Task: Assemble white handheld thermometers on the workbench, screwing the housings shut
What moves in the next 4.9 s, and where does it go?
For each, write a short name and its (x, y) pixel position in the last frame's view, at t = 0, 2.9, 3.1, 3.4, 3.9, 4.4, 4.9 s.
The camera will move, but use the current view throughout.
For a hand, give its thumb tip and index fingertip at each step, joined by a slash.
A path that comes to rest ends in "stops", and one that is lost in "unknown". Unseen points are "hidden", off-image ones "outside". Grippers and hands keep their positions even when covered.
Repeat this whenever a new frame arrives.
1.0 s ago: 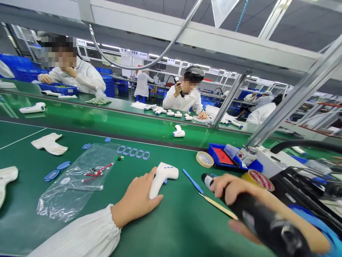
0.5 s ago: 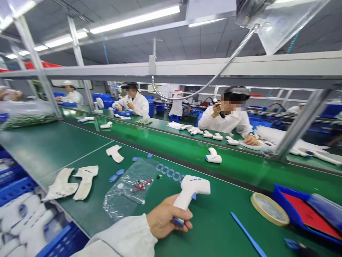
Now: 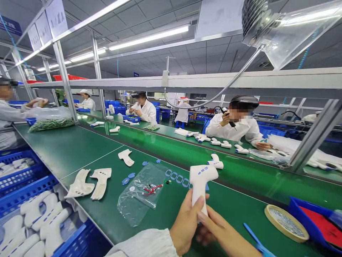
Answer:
white handheld thermometer: hidden hidden hidden hidden hidden (92, 193) (184, 176)

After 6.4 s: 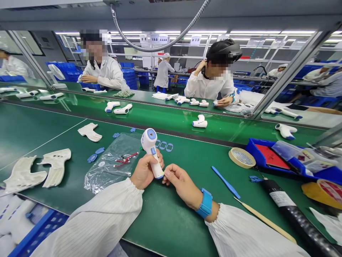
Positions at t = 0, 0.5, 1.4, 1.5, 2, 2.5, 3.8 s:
white handheld thermometer: (152, 151) (151, 152) (170, 165) (173, 167) (187, 178) stops
black electric screwdriver: (291, 211) (291, 211) (291, 211) (291, 211) (307, 236) outside (259, 182)
right hand: (164, 169)/(166, 175) (162, 171)/(165, 178) outside outside outside/(300, 226) outside (286, 200)/(217, 169)

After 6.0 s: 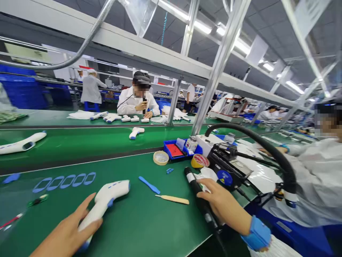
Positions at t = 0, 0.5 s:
black electric screwdriver: (201, 198) (190, 198)
right hand: (207, 194)/(194, 196) (93, 217)/(105, 204)

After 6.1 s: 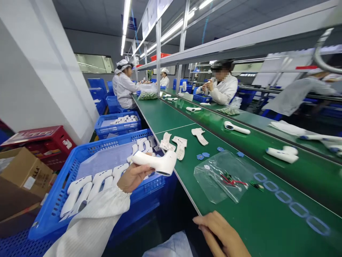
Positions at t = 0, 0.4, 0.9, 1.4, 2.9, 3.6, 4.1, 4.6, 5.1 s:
white handheld thermometer: (157, 162) (292, 235) outside outside outside outside outside hidden hidden
left hand: (151, 164)/(153, 153) (252, 210)/(247, 195) outside outside outside outside outside unknown
right hand: (203, 226)/(195, 221) (329, 245)/(276, 225) outside outside outside outside outside outside unknown

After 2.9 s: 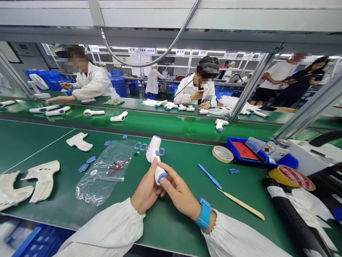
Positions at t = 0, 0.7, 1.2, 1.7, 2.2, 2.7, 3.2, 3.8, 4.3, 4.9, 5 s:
white handheld thermometer: (156, 158) (159, 152) (170, 173) (180, 180) (190, 187) (203, 201) (203, 201) (180, 184) stops
black electric screwdriver: (289, 216) (289, 216) (289, 216) (289, 216) (289, 216) (308, 228) outside (249, 173) (233, 172) (272, 175) (321, 179)
pair of green batteries: hidden (167, 185) (187, 169) (201, 157) (212, 149) stops
blue battery cover: (162, 178) (169, 195) (175, 207) (189, 210) (203, 213) stops
left hand: (157, 157)/(162, 173) (165, 163)/(160, 158) (176, 174)/(175, 183) unknown
right hand: (160, 178)/(156, 163) (168, 168)/(156, 179) (195, 145)/(196, 142) (205, 146)/(206, 142) outside/(301, 212) (324, 227)/(286, 216) unknown

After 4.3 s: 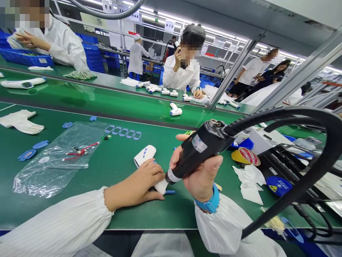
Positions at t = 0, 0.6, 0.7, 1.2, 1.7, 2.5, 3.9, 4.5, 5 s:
white handheld thermometer: (150, 167) (151, 167) (151, 167) (146, 164) (142, 162) (137, 160) (138, 161) (141, 143) (158, 115)
black electric screwdriver: (197, 151) (238, 152) hidden (254, 202) (246, 176) (246, 176) (246, 176) (246, 176) hidden
blue plastic pry tool: (183, 156) (183, 156) (183, 156) (183, 156) (183, 156) (170, 170) hidden (185, 151) (185, 151)
blue battery cover: (170, 192) (170, 192) (170, 192) (169, 185) (169, 174) (167, 174) hidden (166, 173) (166, 173)
left hand: (166, 199)/(168, 183) (166, 199)/(170, 181) (166, 198)/(170, 181) (164, 188)/(165, 173) (165, 178)/(162, 167) (161, 177)/(161, 164) (163, 178)/(159, 168) (122, 118)/(134, 126) (150, 147)/(151, 151)
right hand: (220, 158)/(181, 140) (262, 159)/(202, 133) (281, 171)/(227, 131) (255, 207)/(238, 203) (203, 169)/(199, 164) (170, 169)/(165, 171) (163, 170)/(162, 169) (152, 162)/(148, 139) (162, 109)/(164, 101)

